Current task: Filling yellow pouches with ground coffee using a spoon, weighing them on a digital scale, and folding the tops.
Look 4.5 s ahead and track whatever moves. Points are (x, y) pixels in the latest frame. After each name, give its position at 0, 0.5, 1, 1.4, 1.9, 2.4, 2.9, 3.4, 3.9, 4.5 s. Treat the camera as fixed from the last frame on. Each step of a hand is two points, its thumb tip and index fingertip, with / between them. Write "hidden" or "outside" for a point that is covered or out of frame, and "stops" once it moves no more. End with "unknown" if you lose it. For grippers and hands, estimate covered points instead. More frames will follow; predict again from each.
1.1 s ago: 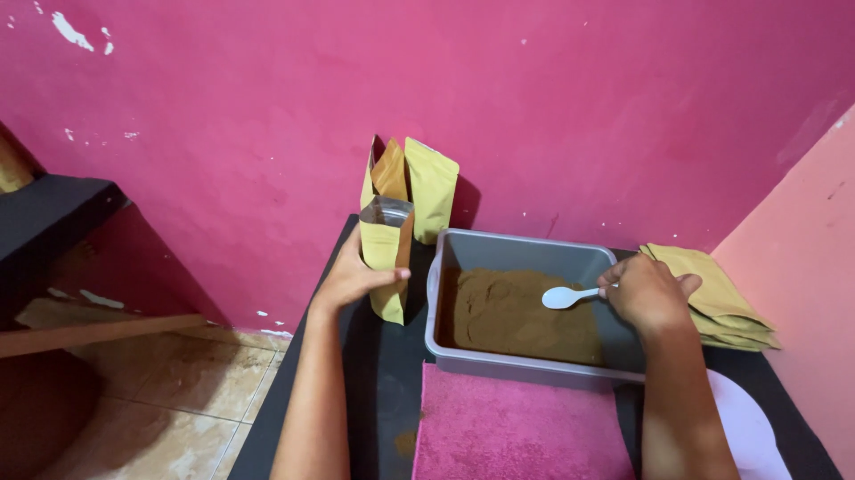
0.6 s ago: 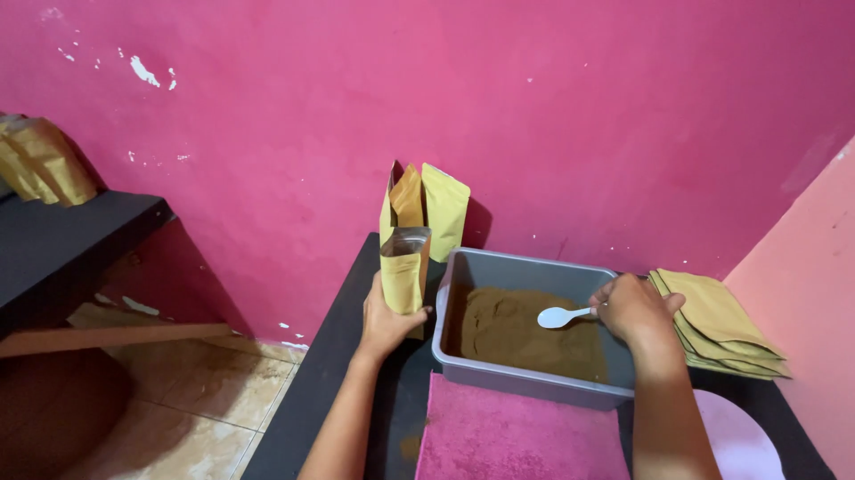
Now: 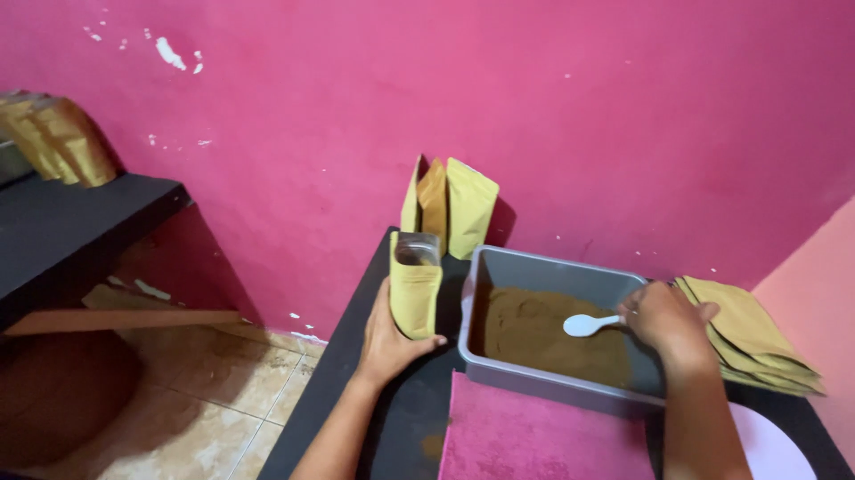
yellow stand-up pouch: (415, 287) (419, 282) (413, 281) (420, 284) (450, 297) (468, 308) (470, 308) (384, 277) (441, 350) (402, 296)
white plastic spoon: (593, 323) (598, 330) (583, 333) (549, 334) (568, 311) (581, 289) (563, 284) (598, 323) (620, 331) (618, 338)
left hand: (444, 340)/(391, 275) (437, 338)/(388, 274) (431, 330)/(391, 276) (427, 335)/(400, 278) (420, 353)/(413, 288) (419, 355)/(425, 299) (433, 363)/(431, 301) (419, 315)/(396, 288) (420, 330)/(404, 307) (441, 333)/(392, 286)
right hand: (621, 316)/(623, 323) (649, 323)/(634, 327) (616, 326)/(612, 323) (564, 329)/(559, 324) (602, 309)/(597, 301) (625, 290)/(619, 286) (608, 284)/(604, 275) (644, 315)/(627, 321) (673, 333)/(643, 330) (653, 328)/(643, 324)

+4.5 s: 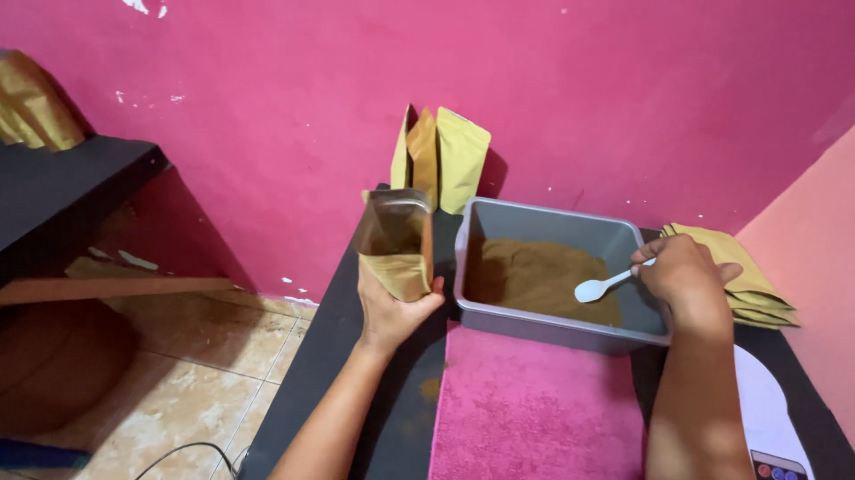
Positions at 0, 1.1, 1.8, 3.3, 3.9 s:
yellow stand-up pouch: (397, 247) (504, 302) (573, 398) (618, 458) (612, 466)
white plastic spoon: (609, 281) (656, 291) stops
left hand: (437, 281)/(386, 237) (530, 372)/(469, 282) (529, 368)/(522, 363) (607, 443)/(584, 432) (613, 455)/(601, 443)
right hand: (642, 272)/(633, 269) (537, 301)/(555, 318) (638, 394)/(630, 407) (637, 444)/(627, 437) (623, 460)/(615, 453)

